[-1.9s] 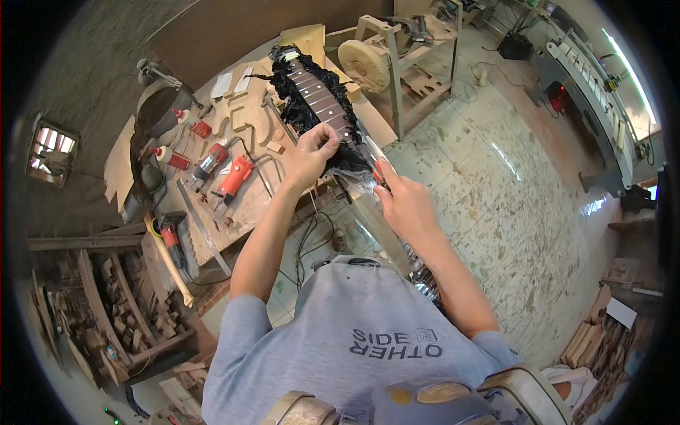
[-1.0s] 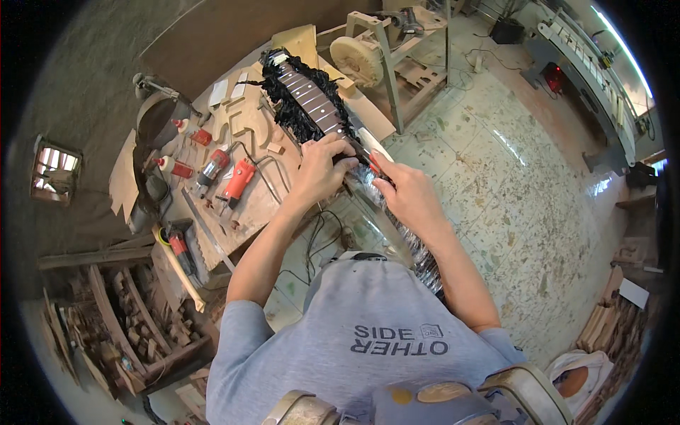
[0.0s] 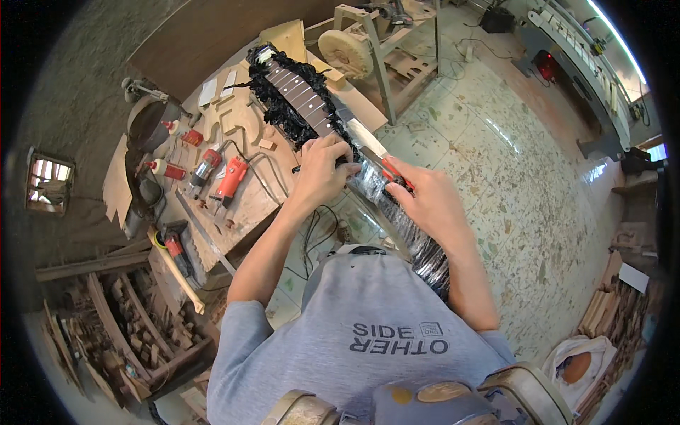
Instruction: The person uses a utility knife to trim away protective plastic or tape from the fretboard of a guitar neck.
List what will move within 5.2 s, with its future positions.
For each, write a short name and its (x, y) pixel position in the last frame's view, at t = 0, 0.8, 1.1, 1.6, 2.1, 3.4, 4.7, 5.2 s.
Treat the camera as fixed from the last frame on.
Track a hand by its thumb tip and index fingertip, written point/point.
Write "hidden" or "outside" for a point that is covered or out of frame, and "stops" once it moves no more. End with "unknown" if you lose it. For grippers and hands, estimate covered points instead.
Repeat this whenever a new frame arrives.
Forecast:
red utility knife: (388, 171) (395, 194) (413, 174) (389, 181) (405, 198) (364, 96) (350, 89) (361, 140)
black and clear plastic wrapping: (355, 161) (353, 161) (359, 163) (356, 172) (358, 168) (346, 136) (340, 131) (337, 140)
left hand: (357, 167)/(345, 162) (341, 167)/(337, 163) (360, 175)/(346, 161) (356, 175)/(350, 167) (348, 173)/(342, 169) (351, 148)/(337, 129) (338, 137)/(326, 128) (333, 138)/(326, 133)
right hand: (391, 187)/(387, 162) (403, 209)/(398, 181) (411, 187)/(416, 160) (392, 198)/(393, 172) (411, 218)/(409, 192) (347, 113)/(353, 104) (342, 105)/(354, 98) (366, 155)/(363, 129)

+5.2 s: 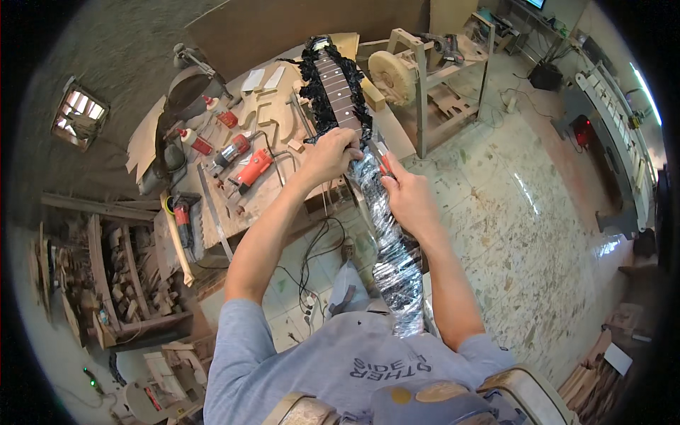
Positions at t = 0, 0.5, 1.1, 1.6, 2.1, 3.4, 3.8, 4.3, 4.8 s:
red utility knife: (384, 163) (377, 166) (385, 170) (390, 186) (390, 161) (400, 157) (401, 163) (383, 173) (385, 180)
left hand: (358, 154)/(352, 148) (357, 154)/(350, 148) (355, 154)/(350, 147) (351, 152)/(347, 147) (360, 162)/(354, 152) (368, 171)/(356, 159) (362, 164)/(358, 157) (361, 169)/(357, 161) (357, 172)/(353, 163)
right hand: (384, 178)/(388, 153) (382, 179)/(381, 159) (389, 181)/(384, 159) (398, 198)/(390, 176) (394, 174)/(392, 158) (375, 175)/(402, 141) (399, 177)/(405, 151) (392, 189)/(389, 170) (393, 195)/(391, 174)

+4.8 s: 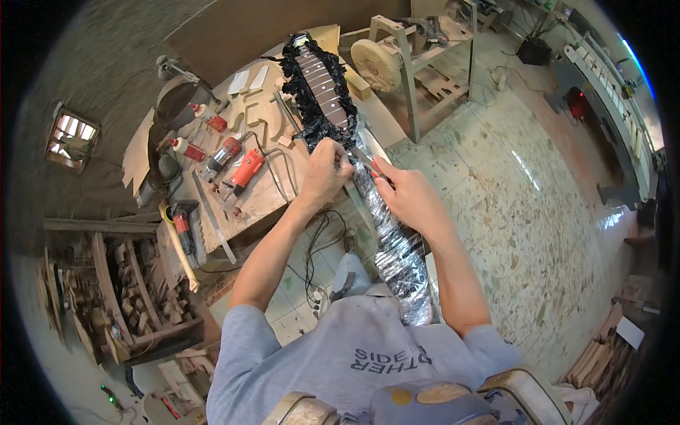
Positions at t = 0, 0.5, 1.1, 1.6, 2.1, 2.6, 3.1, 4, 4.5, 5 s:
red utility knife: (373, 168) (384, 130) (371, 114) (372, 122) (410, 158) (378, 182) (379, 183) (385, 190) (383, 189) (381, 185)
black and clear plastic wrapping: (356, 157) (353, 155) (351, 143) (356, 154) (361, 168) (360, 172) (363, 179) (365, 177) (361, 173) (361, 173)
left hand: (346, 163)/(340, 155) (339, 170)/(335, 162) (356, 156)/(346, 134) (361, 167)/(350, 151) (353, 173)/(343, 161) (351, 184)/(343, 187) (354, 176)/(344, 175) (351, 165)/(348, 160) (349, 167)/(347, 162) (347, 169)/(345, 162)
right hand: (382, 182)/(378, 162) (362, 146)/(385, 132) (363, 132)/(372, 131) (360, 135)/(372, 140) (398, 168)/(404, 170) (382, 193)/(383, 163) (385, 202)/(383, 177) (388, 202)/(387, 180) (388, 199)/(384, 177) (384, 193)/(382, 170)

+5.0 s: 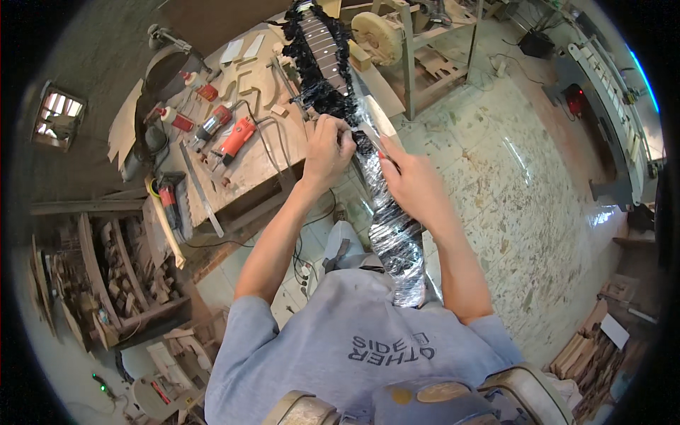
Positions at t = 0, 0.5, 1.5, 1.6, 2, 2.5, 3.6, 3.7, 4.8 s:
red utility knife: (382, 152) (380, 143) (388, 138) (392, 158) (399, 177) (382, 114) (388, 119) (390, 119) (385, 163)
left hand: (345, 136)/(343, 128) (341, 136)/(339, 132) (332, 144)/(330, 141) (333, 143)/(330, 140) (361, 149)/(361, 121) (352, 156)/(350, 149) (350, 152)/(340, 136) (355, 142)/(347, 124) (345, 138)/(344, 134)
right hand: (385, 160)/(383, 137) (386, 154)/(386, 132) (396, 158)/(392, 137) (397, 168)/(394, 147) (398, 188)/(402, 163) (363, 133)/(380, 129) (380, 133)/(389, 131) (383, 133)/(389, 124) (391, 180)/(388, 153)

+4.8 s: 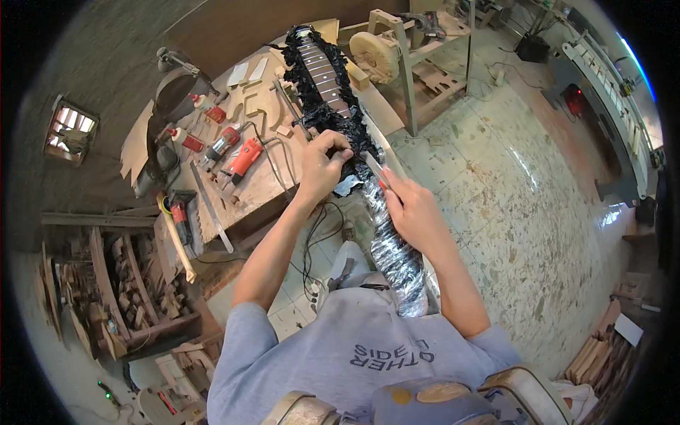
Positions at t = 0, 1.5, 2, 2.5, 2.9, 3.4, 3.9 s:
red utility knife: (382, 176) (405, 212) (399, 182) (405, 210) (416, 182) (395, 200) (438, 177)
black and clear plastic wrapping: (358, 157) (359, 160) (366, 165) (367, 168) (366, 163) (365, 166) (368, 175)
left hand: (346, 154)/(345, 151) (340, 158)/(335, 156) (368, 174)/(360, 160) (357, 164)/(356, 162) (356, 169)/(353, 164) (362, 187)/(355, 171) (379, 192)/(365, 167)
right hand: (389, 192)/(385, 167) (413, 227)/(410, 201) (403, 194)/(401, 169) (409, 226)/(408, 199) (419, 194)/(417, 169) (402, 216)/(400, 189) (426, 193)/(431, 176)

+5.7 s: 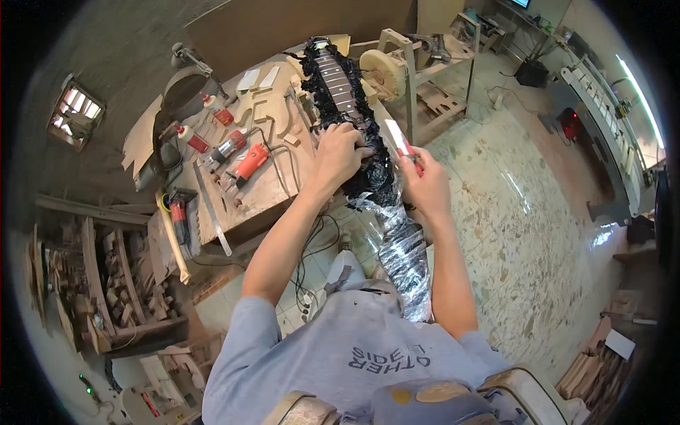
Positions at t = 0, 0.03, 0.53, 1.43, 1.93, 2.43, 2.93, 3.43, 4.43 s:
red utility knife: (409, 154) (405, 155) (399, 157) (387, 168) (394, 181) (393, 172) (389, 181) (397, 155) (376, 144)
black and clear plastic wrapping: (372, 175) (373, 175) (370, 172) (363, 171) (360, 168) (366, 176) (361, 171) (363, 170) (357, 169)
left hand: (368, 153)/(360, 140) (368, 153)/(360, 140) (365, 145)/(359, 138) (355, 133)/(351, 131) (349, 129)/(344, 131) (365, 162)/(360, 153) (348, 135)/(347, 136) (361, 140)/(349, 129) (354, 124)/(349, 122)
right hand: (402, 158)/(409, 154) (400, 157)/(407, 152) (397, 164)/(403, 155) (388, 180)/(388, 157) (398, 196)/(398, 174) (394, 186)/(399, 163) (393, 196)/(395, 172) (399, 168)/(404, 147) (380, 157)/(382, 140)

